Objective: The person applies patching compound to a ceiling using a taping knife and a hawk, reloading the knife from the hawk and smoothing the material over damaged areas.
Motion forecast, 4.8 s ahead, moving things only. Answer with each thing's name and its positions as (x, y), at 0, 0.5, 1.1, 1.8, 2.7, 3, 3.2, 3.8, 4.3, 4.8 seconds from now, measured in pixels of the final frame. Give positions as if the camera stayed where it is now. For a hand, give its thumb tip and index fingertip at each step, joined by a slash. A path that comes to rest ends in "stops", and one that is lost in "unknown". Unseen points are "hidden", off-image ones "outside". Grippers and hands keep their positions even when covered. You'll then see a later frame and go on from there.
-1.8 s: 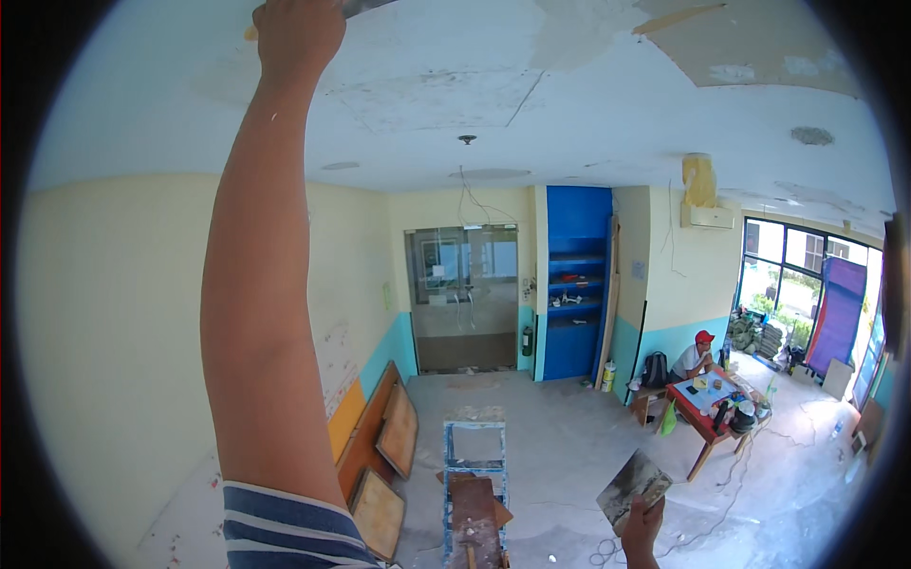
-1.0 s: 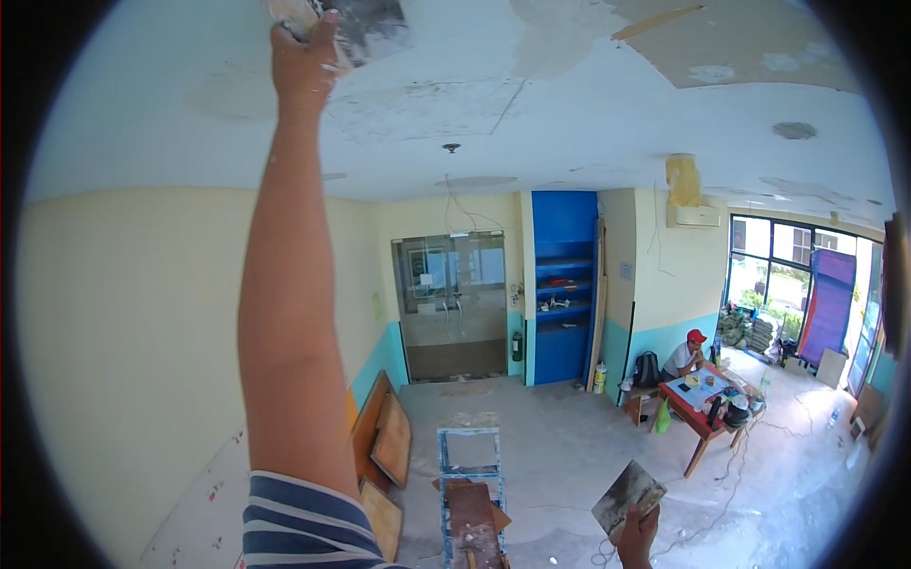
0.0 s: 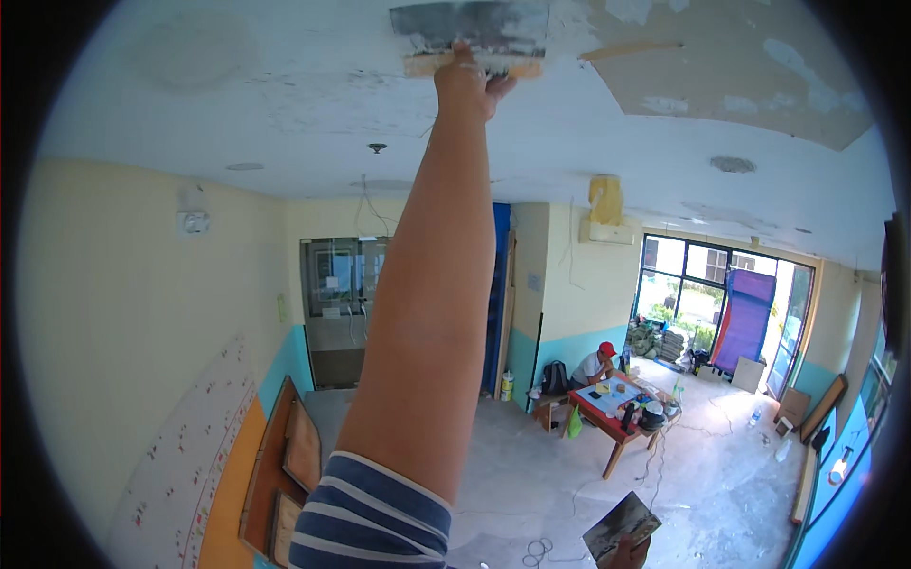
wide taping knife with wooden grip: (470, 34) outside (378, 194) outside (602, 486) (558, 528) (547, 533) (657, 544) outside outside
squarish metal scraper (hawk): (622, 528) (602, 526) (595, 520) (626, 534) (616, 527) (600, 543) (621, 536) (675, 556) outside outside
left hand: (461, 39)/(480, 59) outside/(305, 3) (336, 188)/(323, 178) outside (604, 468)/(586, 466) (574, 517)/(549, 508) (559, 526)/(539, 512) (631, 558)/(641, 545) outside outside
right hand: (627, 536)/(638, 529) (610, 534)/(619, 521) (612, 519)/(605, 511) (647, 538)/(641, 534) (636, 517)/(620, 509) (621, 532)/(604, 528) (644, 531)/(629, 525) (677, 563)/(681, 553) outside unknown

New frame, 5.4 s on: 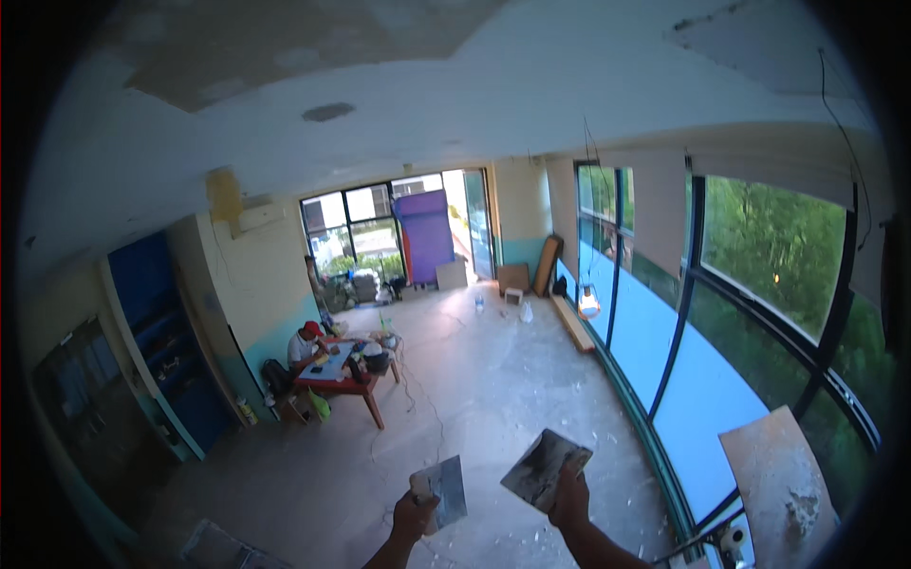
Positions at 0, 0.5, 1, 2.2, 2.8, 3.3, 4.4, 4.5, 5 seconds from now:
wide taping knife with wooden grip: (440, 494) (442, 489) (438, 509) (417, 528) (482, 536) (529, 531) (595, 430) (590, 422) (466, 86)
squarish metal scraper (hawk): (545, 471) (611, 467) (679, 522) (737, 540) (772, 516) (757, 514) (667, 429) (658, 445) (644, 458)
left hand: (437, 500)/(429, 492) (433, 506)/(429, 497) (425, 519)/(427, 509) (406, 535)/(407, 526) (471, 542)/(466, 535) (516, 540)/(521, 530) (589, 463)/(606, 448) (588, 453)/(604, 438) (416, 119)/(419, 93)
right hand: (562, 470)/(561, 457) (634, 469)/(632, 465) (700, 522)/(704, 517) (753, 541)/(750, 541) (787, 511)/(781, 512) (774, 509)/(766, 509) (676, 437)/(676, 425) (663, 452)/(663, 433) (656, 453)/(652, 449)

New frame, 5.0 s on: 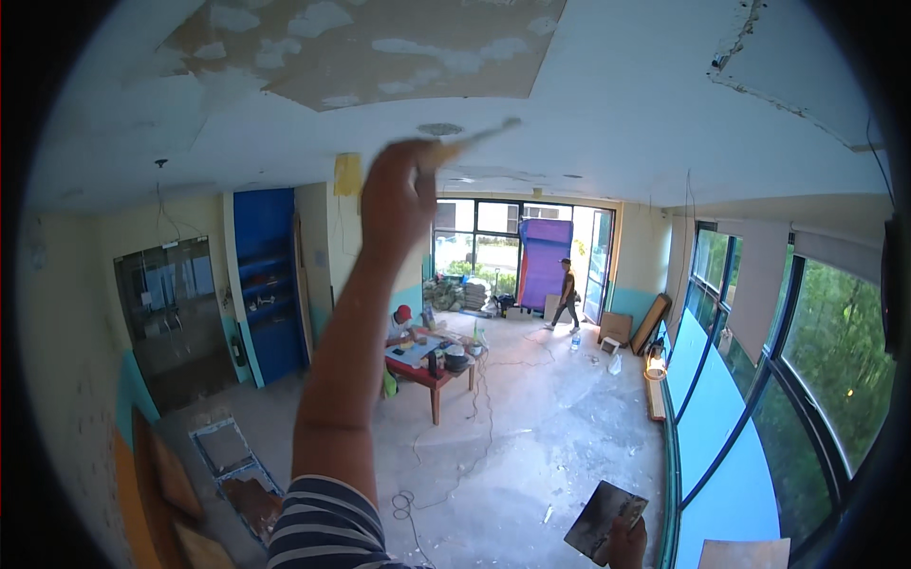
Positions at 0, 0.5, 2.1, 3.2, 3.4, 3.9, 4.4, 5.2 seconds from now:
wide taping knife with wooden grip: (467, 142) (510, 47) (522, 22) (433, 288) (482, 421) (518, 517) (522, 501) outside
squarish metal scraper (hawk): (605, 522) (603, 525) (662, 553) (586, 527) (563, 516) (570, 524) (582, 512) (523, 494)
left hand: (430, 163)/(430, 147) (492, 52)/(482, 42) (494, 27)/(473, 15) (413, 301)/(397, 287) (468, 394)/(477, 391) (531, 498)/(520, 495) (515, 506)/(505, 492) outside
right hand: (617, 524)/(619, 519) (616, 526)/(620, 521) (674, 561)/(677, 555) (453, 507)/(449, 485) (570, 517)/(557, 498) (597, 512)/(579, 512) (580, 531)/(599, 513) (547, 492)/(533, 489)

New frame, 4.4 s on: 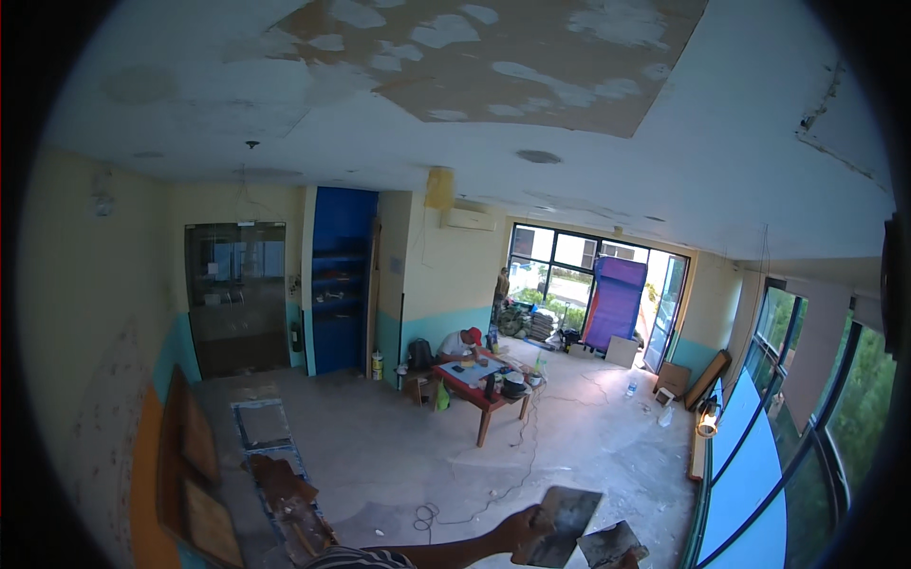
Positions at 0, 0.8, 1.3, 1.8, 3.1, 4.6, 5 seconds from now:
wide taping knife with wooden grip: (558, 525) outside outside outside (529, 449) hidden hidden
squarish metal scraper (hawk): (611, 546) (561, 518) (550, 526) (550, 529) (562, 546) (530, 539) (524, 539)
left hand: (551, 529)/(544, 514) outside outside unknown
right hand: (604, 565)/(627, 549) (585, 520)/(572, 515) (576, 524)/(560, 520) (574, 528)/(559, 526) (585, 547)/(570, 540) (554, 544)/(542, 544) (550, 543)/(537, 544)

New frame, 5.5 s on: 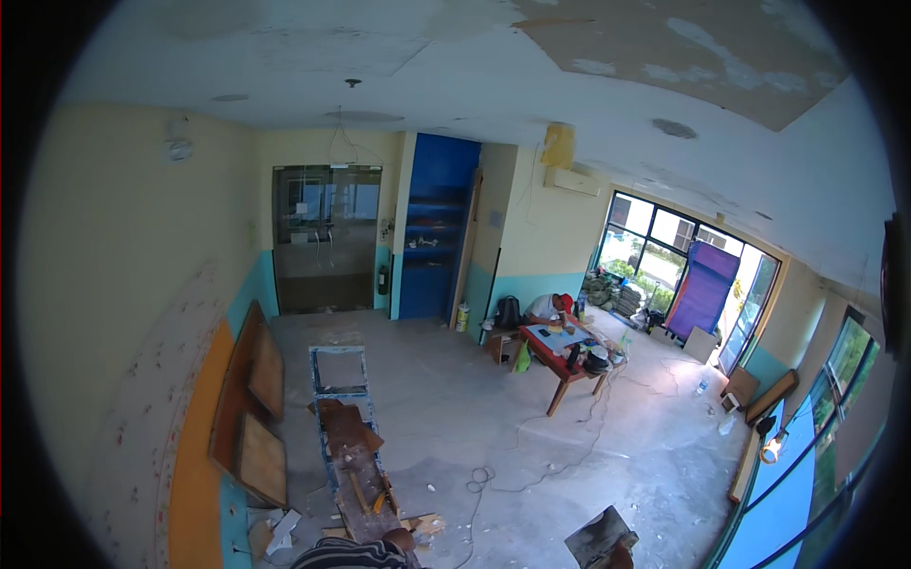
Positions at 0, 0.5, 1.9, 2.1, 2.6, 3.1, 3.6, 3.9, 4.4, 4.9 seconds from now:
wide taping knife with wooden grip: hidden (450, 528) outside outside outside hidden hidden hidden hidden hidden
squarish metal scraper (hawk): (599, 538) (605, 538) outside outside hidden hidden hidden hidden hidden hidden
left hand: (408, 533)/(398, 529) (449, 527)/(443, 527) outside outside outside unknown
right hand: (622, 546)/(612, 542) (607, 554)/(611, 547) outside unknown

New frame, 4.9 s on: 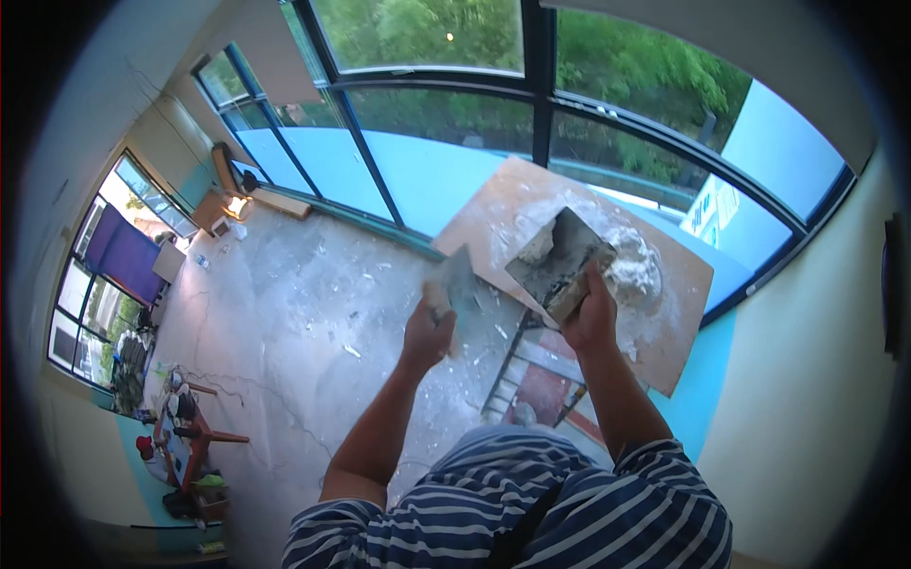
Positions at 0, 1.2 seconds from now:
squarish metal scraper (hawk): (559, 263) (635, 318)
right hand: (594, 268)/(575, 257) (632, 345)/(644, 330)

